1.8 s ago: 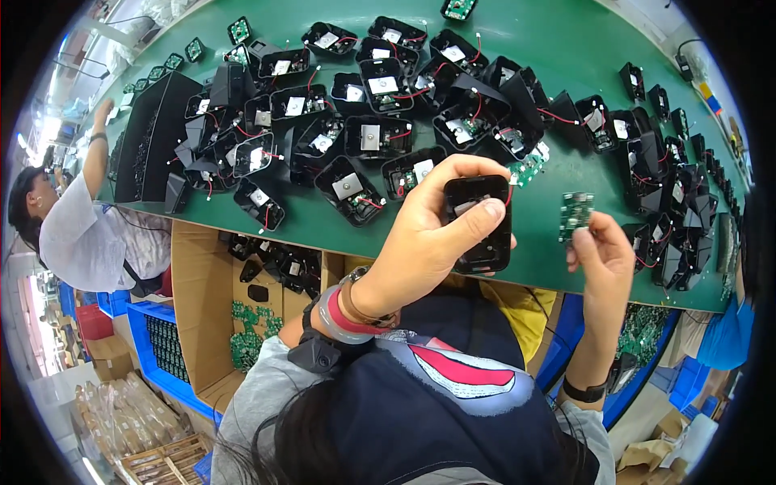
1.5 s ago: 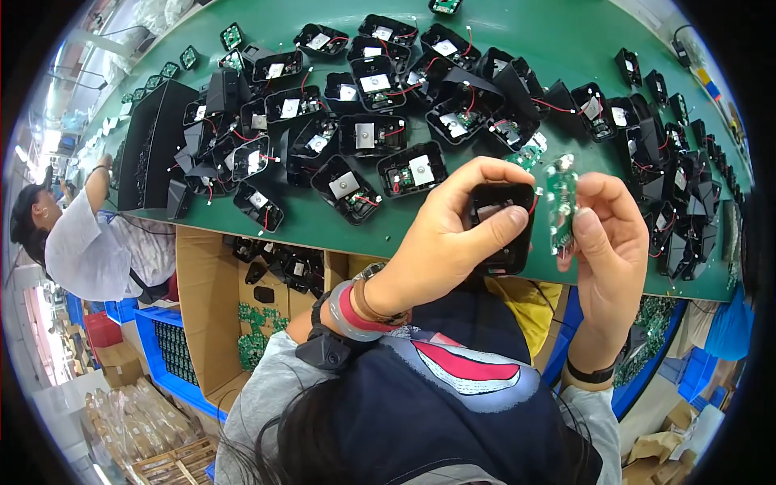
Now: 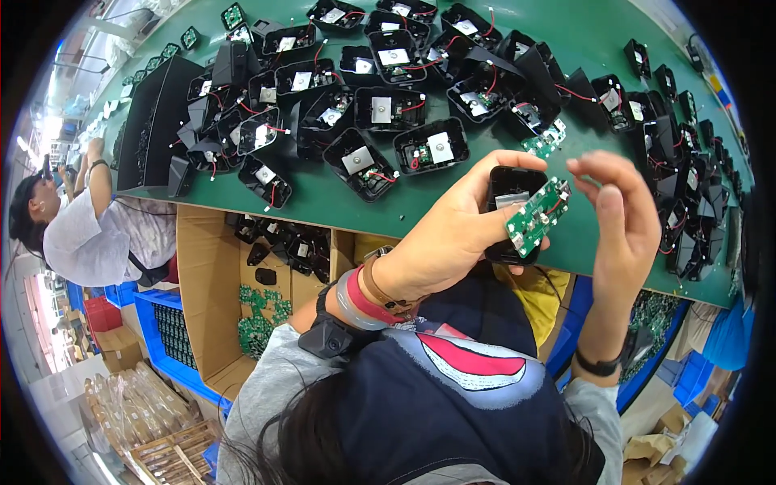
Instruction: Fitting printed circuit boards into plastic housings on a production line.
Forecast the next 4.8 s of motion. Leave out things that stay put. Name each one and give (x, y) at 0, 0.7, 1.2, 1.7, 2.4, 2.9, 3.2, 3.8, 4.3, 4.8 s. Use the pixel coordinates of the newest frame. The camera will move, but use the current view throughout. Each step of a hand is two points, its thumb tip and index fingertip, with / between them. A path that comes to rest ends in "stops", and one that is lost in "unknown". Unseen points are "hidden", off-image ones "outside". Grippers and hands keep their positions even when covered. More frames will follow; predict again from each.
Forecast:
black plastic housing: (514, 212) (538, 229) (550, 212) (538, 211) (535, 218) (534, 221) (538, 223) (529, 215) stops
green circuit board: (537, 216) (552, 218) (565, 218) (551, 212) (559, 215) (554, 218) (556, 220) (550, 215) (555, 226) (549, 220)
left hand: (535, 205)/(540, 167) (539, 211)/(535, 210) (559, 239)/(550, 153) (561, 248)/(554, 171) (556, 246)/(554, 167) (550, 243)/(556, 172) (546, 244)/(564, 174) (558, 250)/(555, 175) (557, 277)/(560, 178) (551, 252)/(547, 172)
right hand: (595, 191)/(580, 173) (561, 203)/(564, 192) (578, 195)/(587, 179) (568, 216)/(571, 195) (570, 230)/(577, 222) (564, 232)/(574, 222) (564, 229)/(577, 218) (569, 237)/(571, 199) (567, 225)/(563, 214) (562, 227)/(574, 218)

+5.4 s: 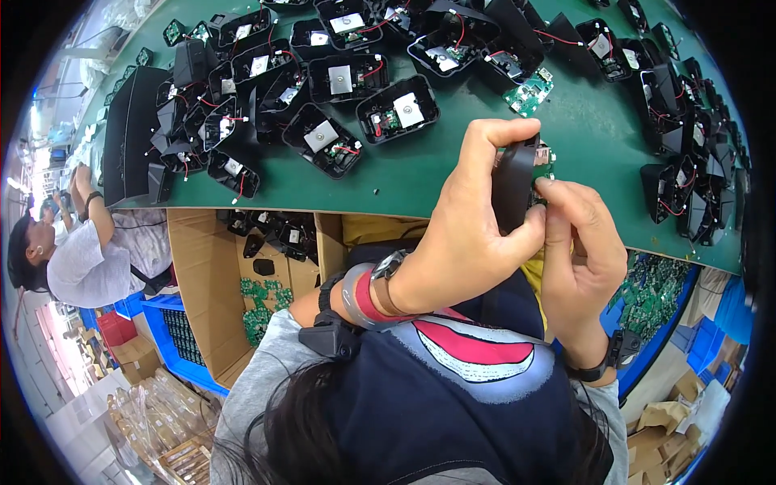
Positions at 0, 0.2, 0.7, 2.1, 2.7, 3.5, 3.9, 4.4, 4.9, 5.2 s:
black plastic housing: (514, 184) (511, 180) (519, 177) (514, 186) (515, 185) (519, 205) (520, 212) (494, 206) (505, 194) (534, 69)
green circuit board: (542, 179) (541, 175) (546, 183) (513, 190) (513, 181) (524, 199) (527, 206) (491, 207) (504, 194) (534, 68)
left hand: (535, 212)/(530, 125) (533, 215)/(533, 124) (534, 211)/(539, 123) (508, 189)/(540, 134) (515, 189)/(531, 131) (518, 211)/(544, 157) (512, 224)/(543, 179) (504, 202)/(518, 144) (492, 194)/(526, 136) (502, 97)/(492, 8)
right hand: (551, 206)/(545, 183) (546, 208)/(546, 185) (552, 179)/(560, 156) (521, 175)/(541, 142) (524, 201)/(561, 157) (538, 220)/(544, 200) (540, 218)/(556, 204) (530, 233)/(538, 210) (538, 221)/(551, 166) (531, 105)/(524, 48)

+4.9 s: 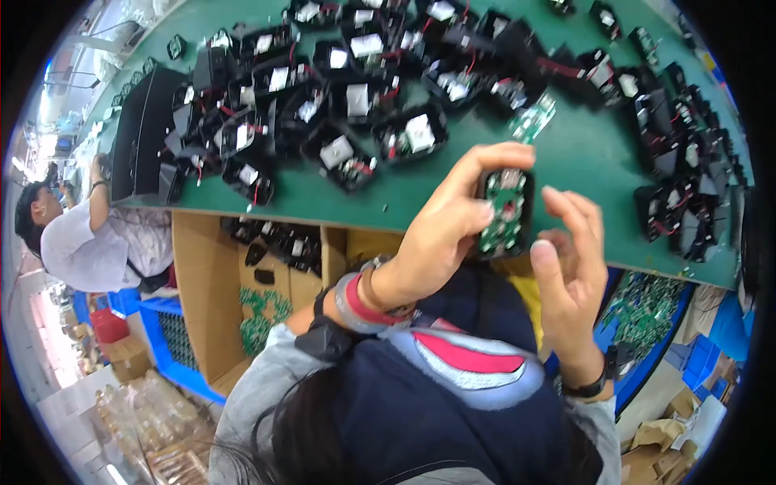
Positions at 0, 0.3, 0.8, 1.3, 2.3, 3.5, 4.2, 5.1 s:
black plastic housing: (504, 212) (533, 105) outside outside outside hidden hidden hidden
green circuit board: (503, 212) (533, 105) outside outside outside hidden hidden hidden
black plastic housing: (560, 5) (560, 5) outside outside (476, 183) (515, 182) (521, 215) (530, 264)
green circuit board: (532, 118) (532, 118) (532, 118) (532, 118) (542, 144) (550, 207) (556, 211) (549, 238)
left hand: (493, 212)/(524, 161) (505, 127)/(500, 44) (497, 228)/(526, 161) (518, 284)/(546, 255) (469, 162)/(480, 121) (522, 189)/(516, 129) (526, 202)/(539, 196) (545, 235)/(560, 238)
right hand: (533, 239)/(546, 188) (530, 133)/(526, 81) outside (535, 2)/outside (540, 156)/(558, 118) (542, 226)/(565, 149) (552, 229)/(581, 144) (542, 262)/(570, 180)

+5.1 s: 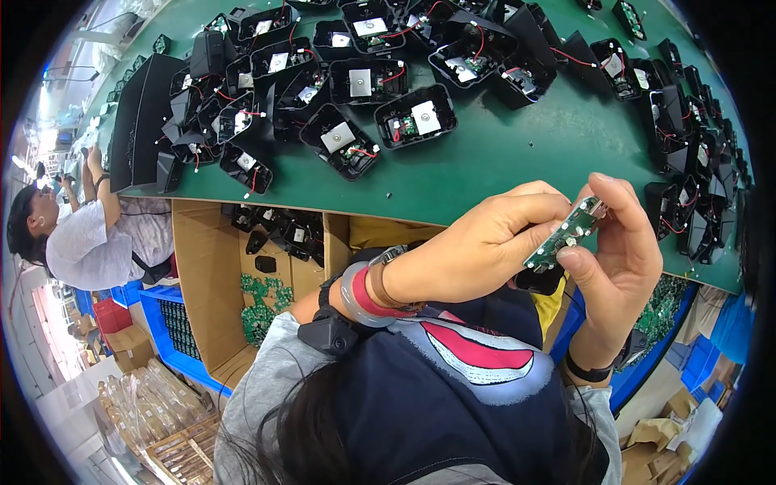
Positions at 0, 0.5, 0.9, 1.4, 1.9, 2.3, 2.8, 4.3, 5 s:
black plastic housing: (540, 257) (539, 235) (532, 226) (545, 231) (532, 260) (533, 259) (546, 200) (518, 222) (513, 209)
green circuit board: (565, 234) (551, 233) (552, 223) (554, 221) (551, 267) (557, 274) (575, 195) (544, 220) (536, 210)
left hand: (559, 229)/(573, 233) (534, 236)/(564, 184) (544, 249)/(558, 148) (541, 228)/(546, 192) (531, 301)/(557, 195) (527, 303)/(561, 197) (565, 257)/(561, 135) (532, 165)/(556, 163) (525, 154)/(555, 167)
right hand: (554, 258)/(588, 173) (565, 259)/(586, 189) (563, 238)/(572, 223) (563, 216)/(565, 193) (544, 286)/(552, 239) (552, 284)/(559, 252) (584, 180)/(592, 173) (558, 206)/(561, 194) (561, 212)/(564, 200)

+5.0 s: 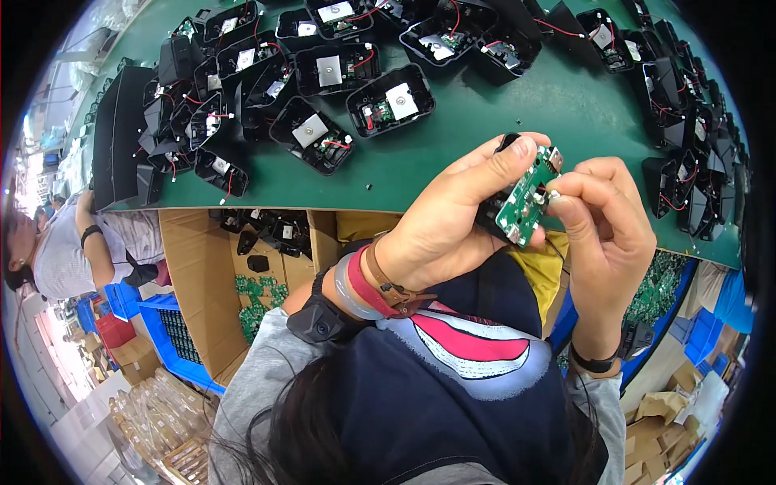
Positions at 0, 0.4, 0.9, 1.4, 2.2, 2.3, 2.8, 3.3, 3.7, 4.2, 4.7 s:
black plastic housing: (503, 194) (508, 185) (501, 169) (505, 178) (507, 167) (507, 164) (505, 170) (514, 179) (511, 173) (516, 175) (530, 179)
green circuit board: (529, 196) (532, 189) (532, 177) (536, 186) (530, 199) (525, 197) (533, 188) (542, 207) (533, 182) (550, 174) (542, 180)
left hand: (513, 134)/(547, 146) (523, 133)/(537, 155) (511, 124)/(520, 117) (525, 133)/(532, 133) (538, 160)/(532, 128) (538, 160)/(535, 130) (522, 147)/(525, 114) (505, 137)/(524, 126) (522, 199)/(528, 115) (545, 221)/(511, 141) (539, 219)/(505, 168)
right hand: (556, 195)/(559, 182) (564, 198)/(567, 183) (550, 193)/(551, 176) (552, 192)/(561, 179) (547, 202)/(553, 190) (535, 205)/(543, 196) (530, 207)/(556, 141) (555, 201)/(570, 157) (546, 173)/(554, 137) (576, 169)/(577, 139) (563, 171)/(572, 137)

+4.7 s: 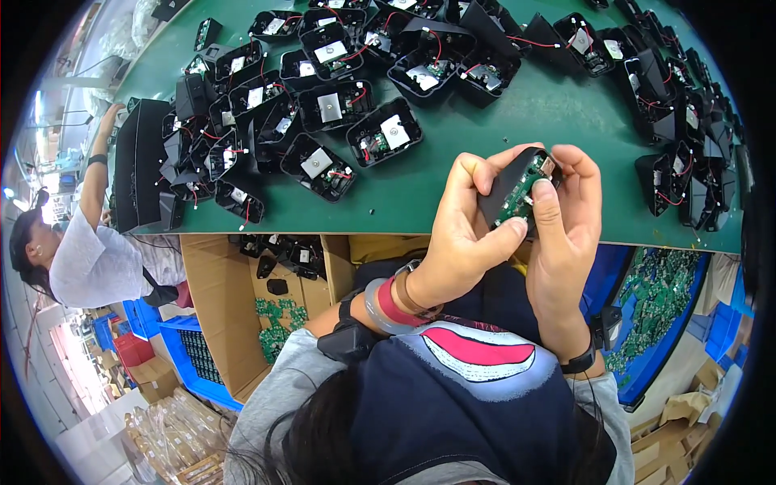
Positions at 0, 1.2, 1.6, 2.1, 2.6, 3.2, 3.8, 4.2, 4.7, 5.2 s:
black plastic housing: (517, 192) (514, 151) (531, 124) outside outside outside outside outside hidden hidden
green circuit board: (527, 192) (514, 152) (530, 126) outside outside outside outside outside hidden hidden
black housing with red wire: hidden outside outside outside outside outside (200, 236) (203, 206) (196, 211) hidden
bunch of green circuit boards: hidden hidden hidden hidden hidden hidden hidden (689, 177) (552, 156) (563, 162)
left hand: (525, 228)/(489, 184) (517, 178)/(490, 105) (524, 157)/(511, 69) outside outside outside (211, 248)/(198, 212) (204, 226)/(179, 185) outside outside
right hand: (546, 180)/(554, 146) (530, 187)/(537, 132) (526, 174)/(533, 111) (629, 243)/(634, 222) (648, 280)/(662, 286) (633, 238)/(642, 244) (701, 273)/(693, 269) (695, 153)/(706, 116) (547, 178)/(538, 125) (610, 222)/(624, 188)

